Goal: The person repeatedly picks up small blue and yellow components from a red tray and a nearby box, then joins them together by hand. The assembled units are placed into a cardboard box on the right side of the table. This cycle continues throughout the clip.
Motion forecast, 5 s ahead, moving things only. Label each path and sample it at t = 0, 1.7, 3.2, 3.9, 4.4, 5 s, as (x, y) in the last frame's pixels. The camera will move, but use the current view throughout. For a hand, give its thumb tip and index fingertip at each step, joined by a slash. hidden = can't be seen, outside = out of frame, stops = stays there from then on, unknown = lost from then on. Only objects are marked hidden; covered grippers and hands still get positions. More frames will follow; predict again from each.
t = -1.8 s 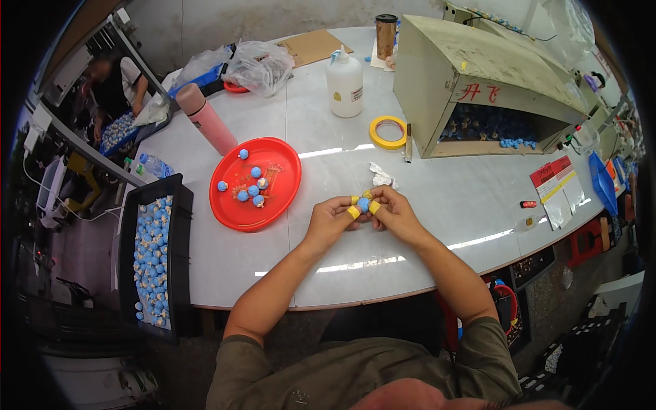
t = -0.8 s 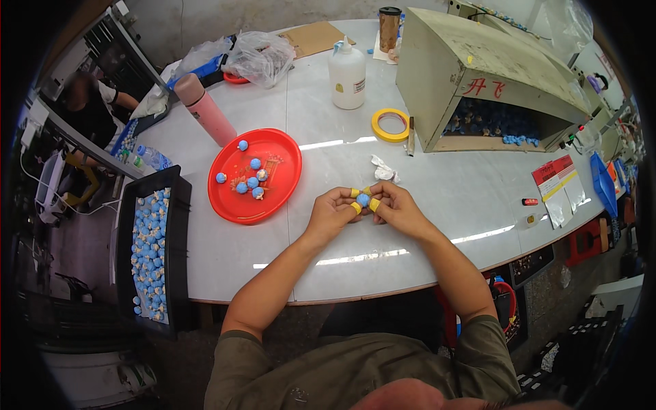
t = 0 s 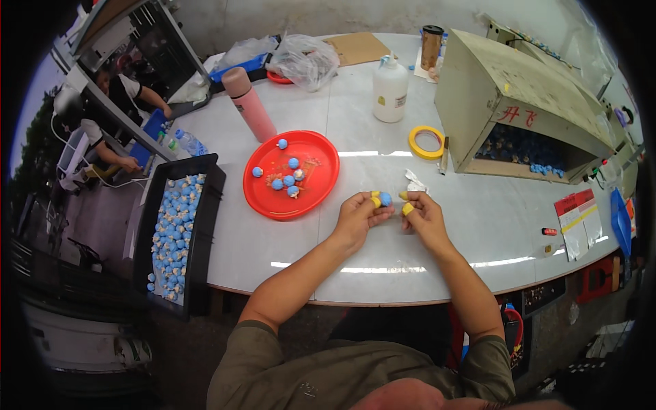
blue-capped doll head: (384, 200) (296, 182) stops
small translucent glue bottle: (546, 249) (546, 249) (431, 243) (425, 250) (419, 255) (420, 256)
left hand: (371, 199)/(377, 196) (400, 227)/(404, 219) (396, 236)/(400, 230) (398, 244)/(403, 238) (398, 237)/(401, 233) (399, 236)/(400, 232)
right hand: (404, 208)/(401, 200) (415, 235)/(411, 211) (419, 246)/(424, 227) (414, 249)/(420, 240) (410, 253)/(417, 245) (410, 254)/(417, 245)

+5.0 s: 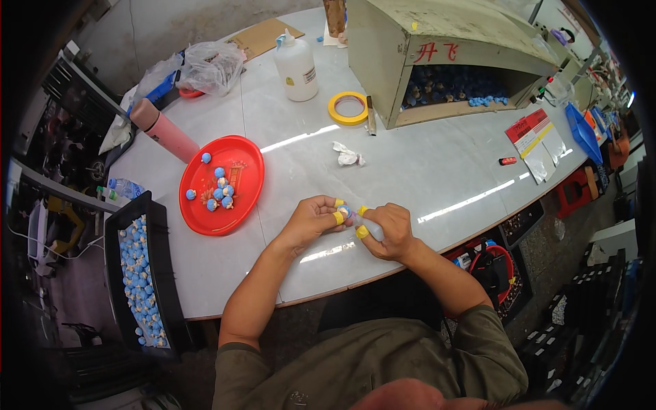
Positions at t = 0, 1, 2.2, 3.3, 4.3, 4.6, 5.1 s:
blue-capped doll head: (343, 212) (344, 211) (336, 208) (329, 187) (335, 188) stops
small translucent glue bottle: (371, 228) (387, 217) (512, 180) stops
left hand: (345, 213)/(347, 208) (343, 212)/(345, 205) (338, 213)/(339, 201) (330, 189)/(328, 183) (326, 189)/(331, 182) (330, 191)/(333, 185) (334, 193)/(335, 186)
right hand: (362, 228)/(365, 217) (373, 217)/(379, 206) (489, 150)/(492, 143) (341, 185)/(334, 173) (347, 189)/(339, 172) (348, 194)/(339, 177) (352, 195)/(339, 178)

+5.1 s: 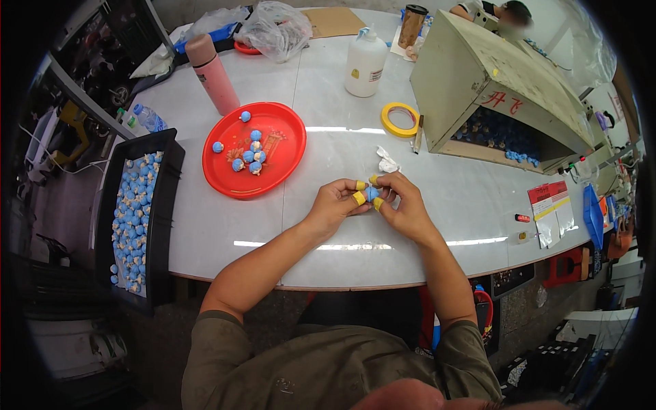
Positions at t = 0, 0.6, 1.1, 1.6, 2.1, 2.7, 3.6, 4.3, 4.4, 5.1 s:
blue-capped doll head: (370, 194) (375, 191) (380, 193) (384, 194) (381, 196) (389, 199) (398, 196) (387, 199) (388, 199) (397, 196)
right hand: (382, 202)/(376, 182) (382, 203)/(376, 182) (370, 201)/(370, 191) (368, 190)/(372, 199) (370, 191)/(374, 201) (371, 190)/(374, 200) (372, 191)/(369, 186) (374, 205)/(367, 197) (373, 204)/(366, 196) (372, 199)/(366, 189)

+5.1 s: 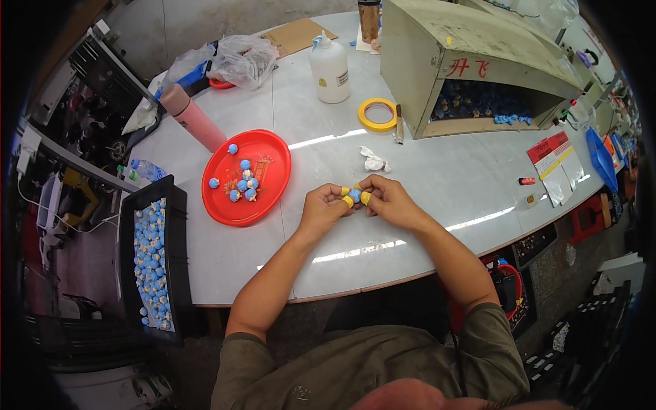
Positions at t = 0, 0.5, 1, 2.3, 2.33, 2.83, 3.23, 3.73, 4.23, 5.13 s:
blue-capped doll head: (355, 196) (355, 196) (352, 193) (257, 145) stops
small translucent glue bottle: (530, 199) (530, 199) (530, 199) (530, 199) (530, 199) (530, 199) (530, 199) (530, 199) (533, 203) (399, 231)
blue-capped doll head: hidden hidden hidden hidden hidden hidden (397, 184) (353, 197) (358, 208) (368, 225)
left hand: (349, 199)/(351, 193) (350, 201)/(351, 195) (344, 190)/(347, 185) (295, 175)/(309, 167) (301, 175)/(315, 169) (317, 181)/(328, 175) (358, 201)/(354, 185) (356, 198)/(356, 190) (358, 208)/(361, 202) (368, 227)/(373, 220)
right hand: (365, 199)/(359, 191) (370, 201)/(360, 193) (361, 198)/(356, 193) (408, 149)/(407, 142) (414, 144)/(414, 137) (441, 122)/(445, 113) (399, 180)/(394, 163) (391, 200)/(395, 179) (526, 197)/(540, 201) (390, 232)/(396, 220)

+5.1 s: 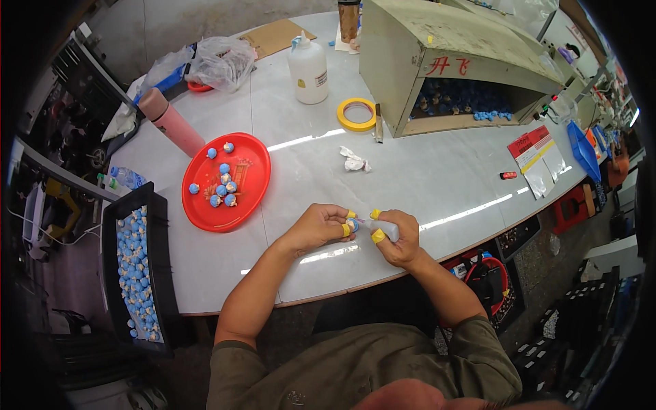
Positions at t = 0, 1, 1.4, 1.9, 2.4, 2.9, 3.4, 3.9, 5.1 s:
small translucent glue bottle: (382, 230) (374, 235) (373, 238) (375, 235) (376, 235) (395, 224) (499, 190) (516, 196) (502, 195)
blue-capped doll head: (351, 225) (349, 220) (348, 218) (348, 220) (348, 220) (346, 215) (347, 212) (344, 209) (336, 192)
left hand: (350, 227)/(356, 219) (350, 221)/(353, 215) (350, 220)/(352, 213) (351, 222)/(353, 215) (350, 222)/(353, 214) (345, 216)/(348, 210) (347, 220)/(347, 204) (348, 219)/(343, 203) (338, 198)/(335, 187)
right hand: (373, 232)/(379, 219) (365, 235)/(371, 226) (363, 238)/(369, 229) (365, 234)/(371, 226) (365, 234)/(371, 226) (383, 224)/(391, 213) (493, 191)/(499, 184) (508, 194)/(524, 191) (382, 175)/(375, 169)

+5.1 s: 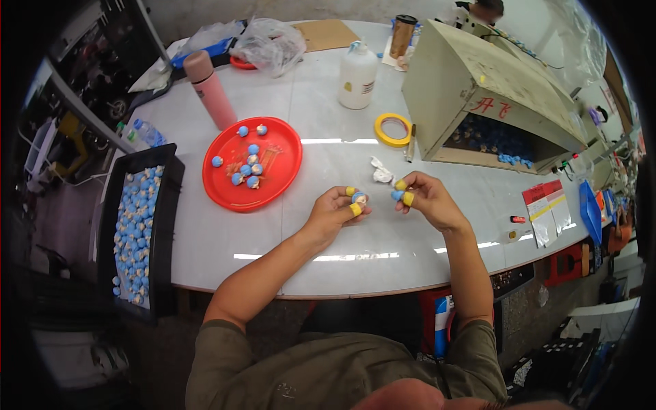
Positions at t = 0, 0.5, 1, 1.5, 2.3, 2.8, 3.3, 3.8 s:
small blue plastic piece: (398, 195) (365, 195) (363, 195) (368, 192) hidden hidden hidden hidden
left hand: (361, 204)/(359, 193) (356, 199)/(353, 189) (354, 199)/(352, 191) (351, 195)/(355, 190) (357, 201)/(361, 196) (357, 201)/(362, 197) (357, 202)/(361, 198) (357, 196)/(362, 198)
right hand: (407, 193)/(402, 185) (373, 197)/(367, 187) (371, 202)/(366, 188) (372, 199)/(369, 185) (377, 207)/(371, 192) (377, 206)/(371, 187) (374, 205)/(370, 189) (367, 197)/(369, 202)

